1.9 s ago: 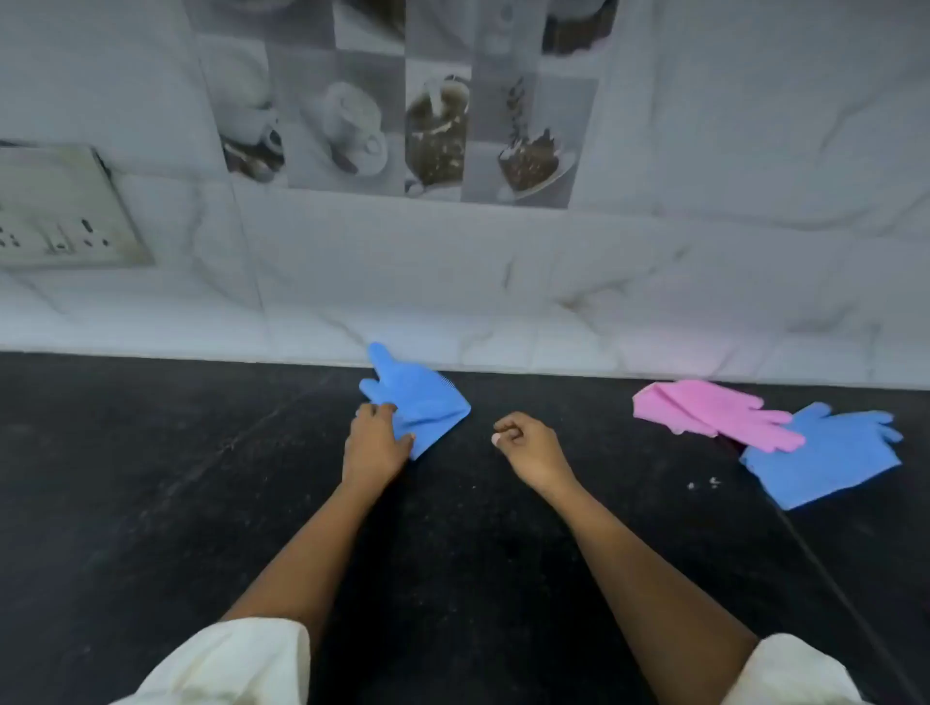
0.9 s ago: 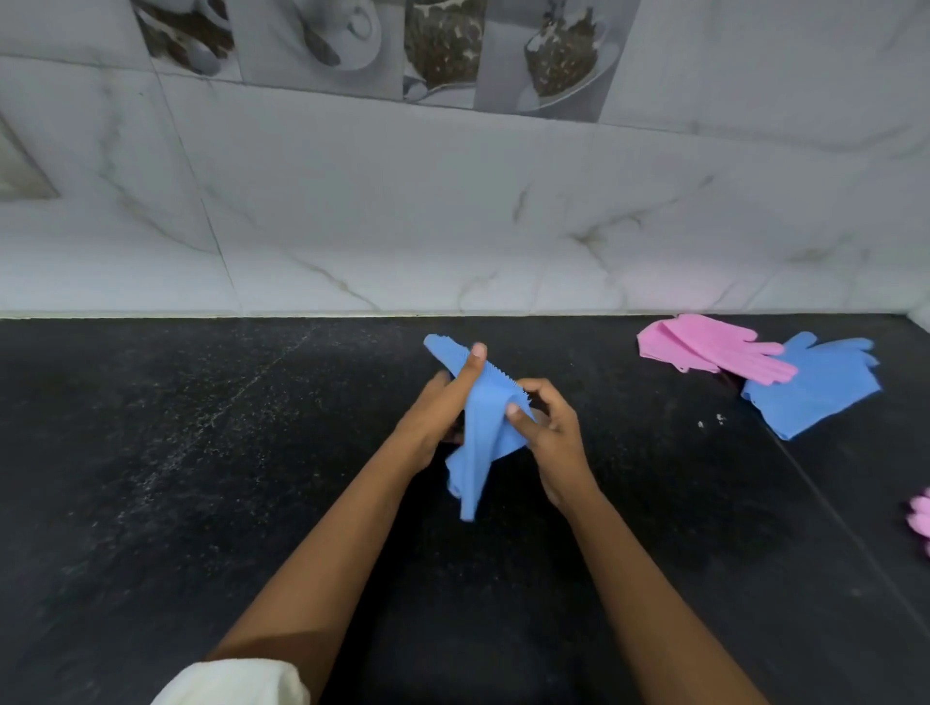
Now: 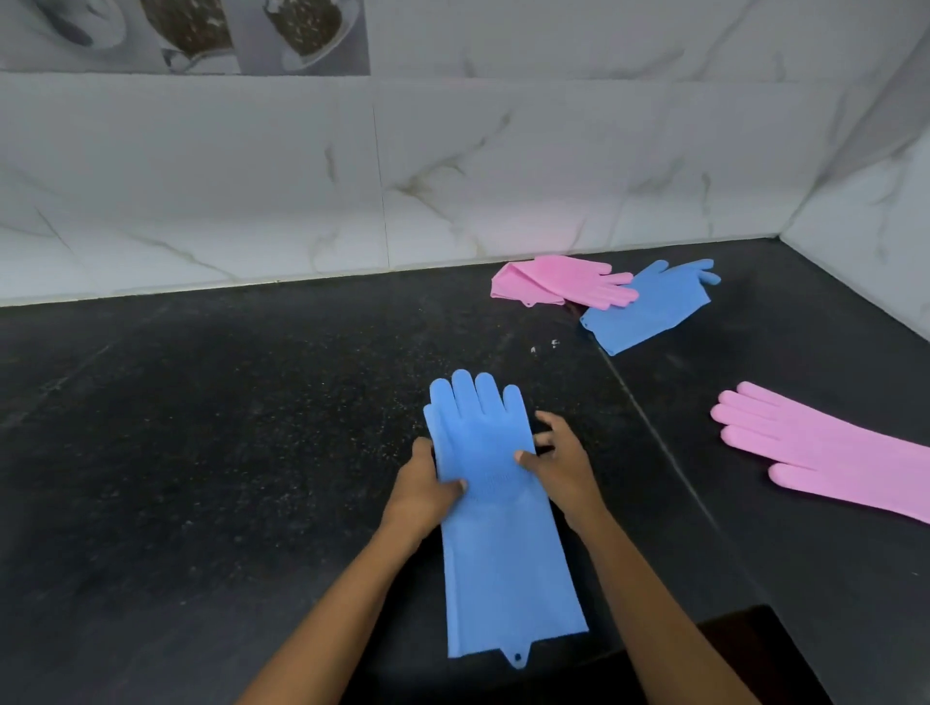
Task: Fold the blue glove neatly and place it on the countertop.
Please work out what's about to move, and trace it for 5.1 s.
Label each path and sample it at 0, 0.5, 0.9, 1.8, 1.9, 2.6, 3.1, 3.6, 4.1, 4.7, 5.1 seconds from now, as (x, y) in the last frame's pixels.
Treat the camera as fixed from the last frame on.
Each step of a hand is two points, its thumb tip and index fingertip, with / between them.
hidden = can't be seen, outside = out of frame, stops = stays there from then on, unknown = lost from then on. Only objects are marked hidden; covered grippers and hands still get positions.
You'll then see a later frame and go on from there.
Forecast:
blue rubber glove: (497, 509) (462, 557) (462, 557) (462, 557) (462, 557) (462, 557) (465, 507) (467, 463) (470, 418) (476, 444) (356, 403)
blue rubber glove: (651, 307) (651, 307) (641, 309) (624, 408) (594, 430) (495, 509) (492, 511) (496, 506) (471, 407) (468, 389) (336, 342)
left hand: (466, 479)/(448, 448) (593, 378)/(589, 351) (629, 352)/(625, 322) (610, 349)/(607, 323) (580, 387)/(569, 347) (459, 478)/(452, 458) (462, 489)/(435, 471) (433, 508)/(455, 497) (440, 450)/(442, 447) (460, 428)/(446, 427) (317, 383)/(280, 384)
right hand: (517, 453)/(532, 413) (635, 362)/(641, 352) (674, 294)/(683, 305) (668, 333)/(646, 302) (626, 373)/(619, 322) (530, 476)/(538, 457) (530, 486)/(543, 463) (550, 501)/(526, 480) (525, 444)/(536, 464) (499, 426)/(507, 432) (377, 379)/(388, 374)

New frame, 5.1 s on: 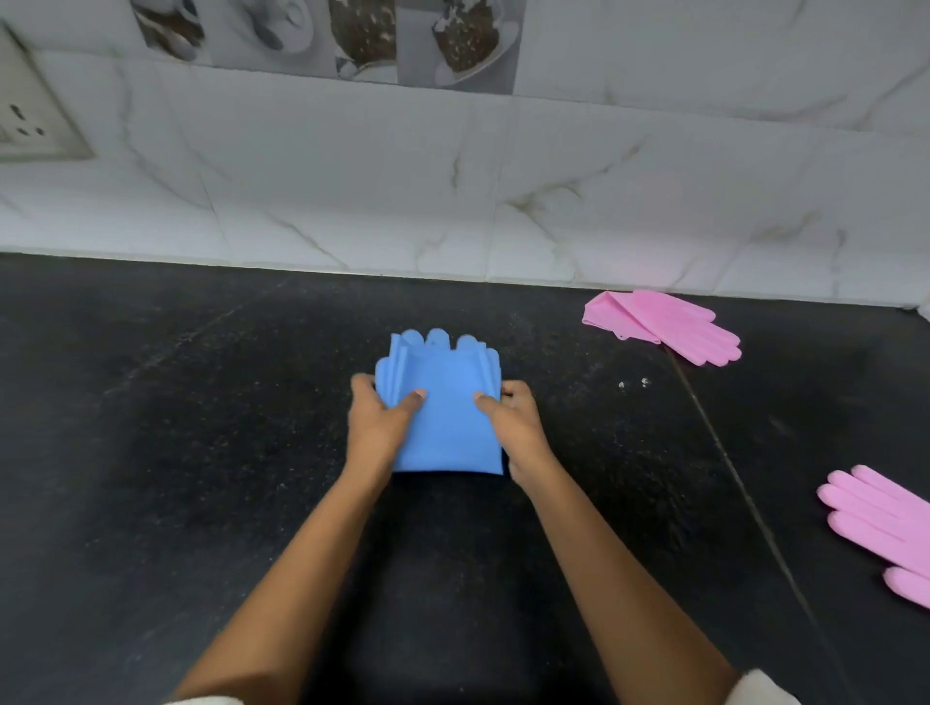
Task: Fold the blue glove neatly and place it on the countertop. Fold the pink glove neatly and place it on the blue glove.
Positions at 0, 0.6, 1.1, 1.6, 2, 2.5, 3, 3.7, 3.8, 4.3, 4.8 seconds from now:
blue rubber glove: (445, 410) (387, 399) stops
blue rubber glove: (440, 349) (399, 349) (447, 387) stops
pink rubber glove: (661, 323) (661, 323) (681, 323) (684, 325) (679, 374) (681, 515) (692, 545) (654, 532) stops
pink rubber glove: (886, 526) (886, 526) (886, 526) (886, 526) (886, 526) (886, 526) (886, 526) (886, 526) (886, 526) outside (794, 597)
left hand: (422, 386)/(389, 380) (451, 378)/(460, 358) (631, 331)/(639, 293) (661, 316)/(658, 313) (692, 377)/(686, 381) (682, 558)/(709, 558) (655, 517)/(659, 470) (786, 575)/(792, 548) (846, 585)/(842, 556) (921, 583)/(902, 548) (824, 502)/(812, 503)
right hand: (476, 392)/(488, 389) (504, 378)/(516, 379) (710, 357)/(725, 340) (743, 351)/(734, 349) (727, 371)/(724, 365) (732, 442)/(767, 450) (704, 518)/(709, 481) (869, 558)/(869, 539) outside outside (869, 531)/(868, 492)

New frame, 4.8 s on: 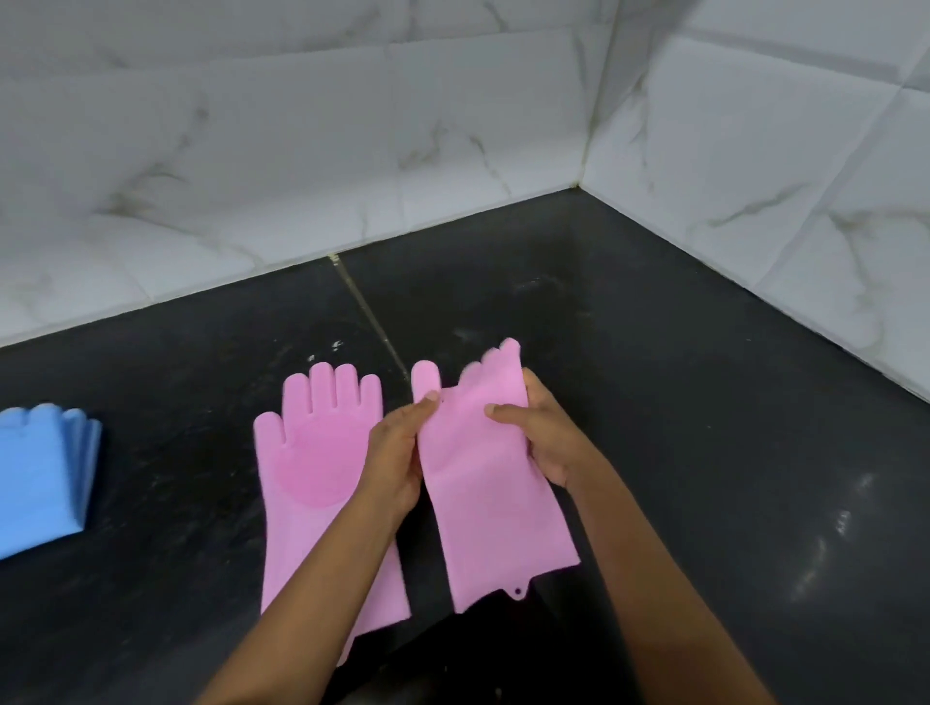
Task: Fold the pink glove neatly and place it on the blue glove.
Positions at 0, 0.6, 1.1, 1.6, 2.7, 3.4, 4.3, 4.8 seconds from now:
blue rubber glove: (36, 480) (36, 480) (36, 480) (36, 480) (36, 480) (36, 480) (36, 480) (82, 531)
pink rubber glove: (320, 494) (320, 494) (320, 494) (352, 640) (316, 411) (338, 433) outside (47, 464)
pink rubber glove: (487, 480) (354, 465) (344, 485) (355, 497) (329, 396) (333, 378) (29, 371) (73, 395)
left hand: (440, 398)/(446, 399) (295, 474)/(283, 448) (261, 508)/(279, 461) (287, 519)/(267, 480) (267, 458)/(277, 470) (306, 432)/(279, 443) outside outside
right hand: (480, 406)/(491, 368) (368, 466)/(389, 442) (361, 509)/(378, 490) (372, 509)/(388, 499) (363, 431)/(374, 451) (364, 427)/(402, 413) outside/(32, 414) (38, 465)/(119, 426)

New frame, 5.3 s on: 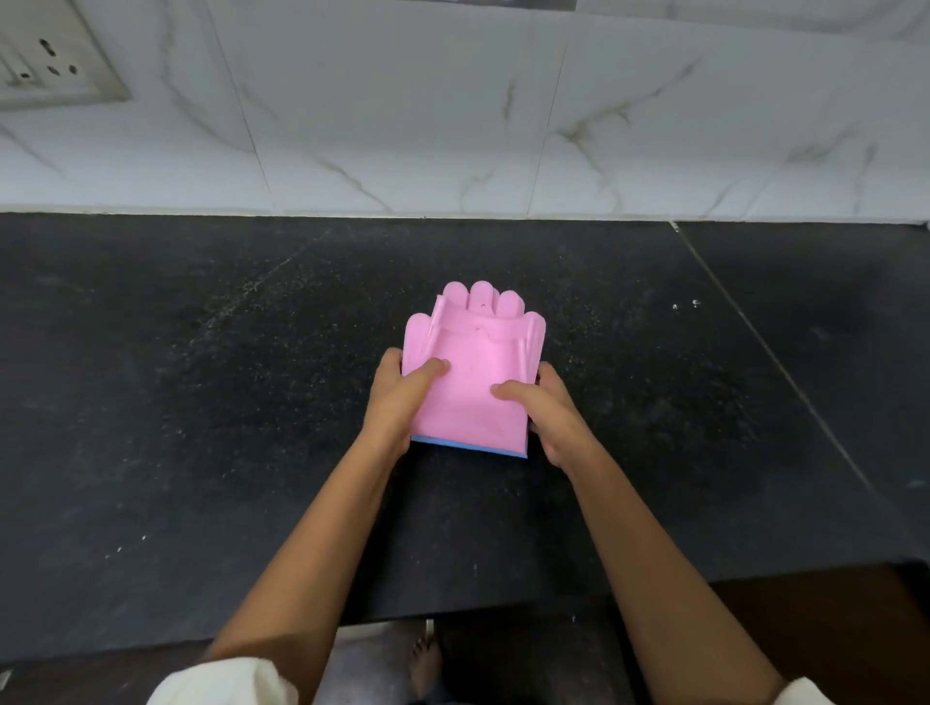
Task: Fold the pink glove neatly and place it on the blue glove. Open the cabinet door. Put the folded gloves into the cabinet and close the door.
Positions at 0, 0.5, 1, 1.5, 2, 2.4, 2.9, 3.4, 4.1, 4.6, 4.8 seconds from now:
blue rubber glove: (468, 446) (402, 607) (403, 588) (403, 588) (403, 588) (403, 588) (403, 588) (403, 588) (417, 590) outside outside
pink rubber glove: (474, 375) (398, 501) (404, 491) (404, 491) (404, 491) (404, 491) (404, 491) (404, 491) (407, 516) (500, 665) outside
pink rubber glove: (477, 302) (398, 398) (416, 399) (416, 399) (416, 399) (416, 399) (416, 399) (416, 399) (427, 411) (524, 486) (607, 572)
wooden cabinet door: (712, 625) (712, 625) (712, 625) (550, 704) outside outside outside outside stops
left hand: (441, 362)/(421, 360) (333, 524)/(316, 527) (284, 655)/(288, 606) outside/(310, 634) outside outside outside (472, 654)/(497, 610) (368, 485)/(352, 493) (491, 653)/(477, 591) outside/(558, 700)
right hand: (491, 391)/(509, 368) (419, 536)/(461, 492) (442, 669)/(454, 648) outside outside outside outside outside/(576, 665) (432, 510)/(454, 505) (546, 697)/(564, 611) outside

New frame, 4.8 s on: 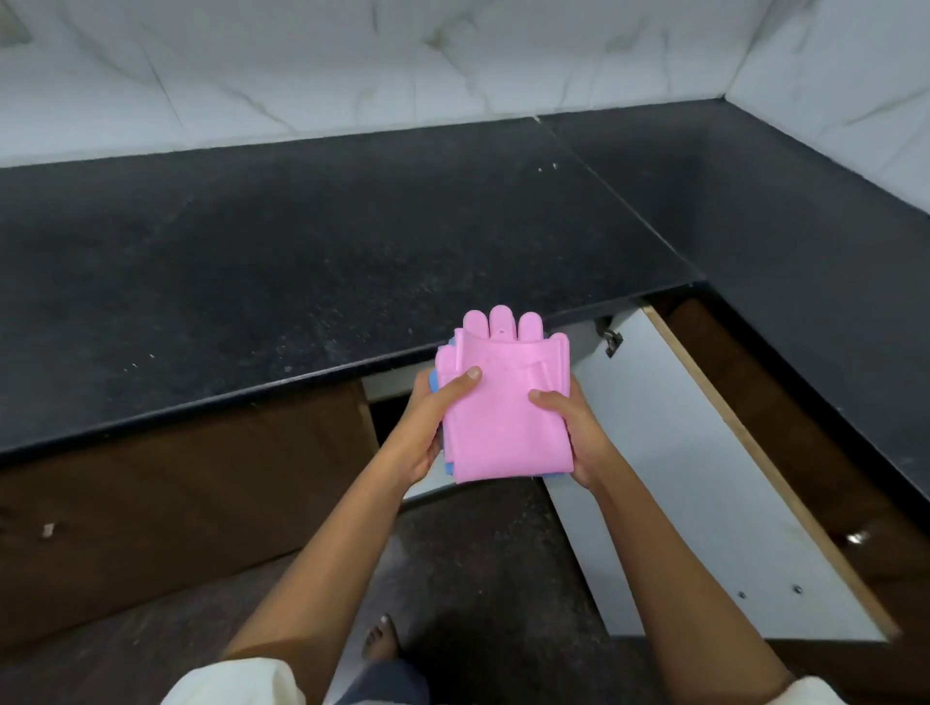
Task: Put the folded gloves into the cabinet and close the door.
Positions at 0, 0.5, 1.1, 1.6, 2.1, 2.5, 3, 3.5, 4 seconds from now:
blue rubber glove: (457, 433) (504, 456) (464, 361) (470, 367) (470, 367) (470, 367) (470, 367) (470, 367) hidden
pink rubber glove: (506, 403) (497, 416) (458, 335) (462, 347) (462, 347) (462, 347) (462, 347) (462, 347) hidden
pink rubber glove: (503, 326) (488, 367) (447, 285) hidden hidden hidden hidden hidden hidden
wooden cabinet door: (697, 480) (697, 480) (697, 480) (697, 480) (697, 480) (682, 482) (643, 492) (540, 433) (513, 402)
left hand: (485, 385)/(473, 380) (475, 404)/(461, 401) (442, 340)/(428, 327) (456, 347)/(448, 329) (548, 409)/(551, 403) (672, 518)/(676, 513) (663, 538)/(647, 531) (464, 489)/(465, 458) (364, 387)/(366, 339)
right hand: (531, 405)/(540, 379) (514, 414)/(513, 400) (474, 337)/(495, 318) (486, 337)/(498, 327) (564, 382)/(560, 374) (781, 517)/(815, 499) (703, 561)/(719, 550) (459, 533)/(457, 510) (380, 426)/(388, 404)

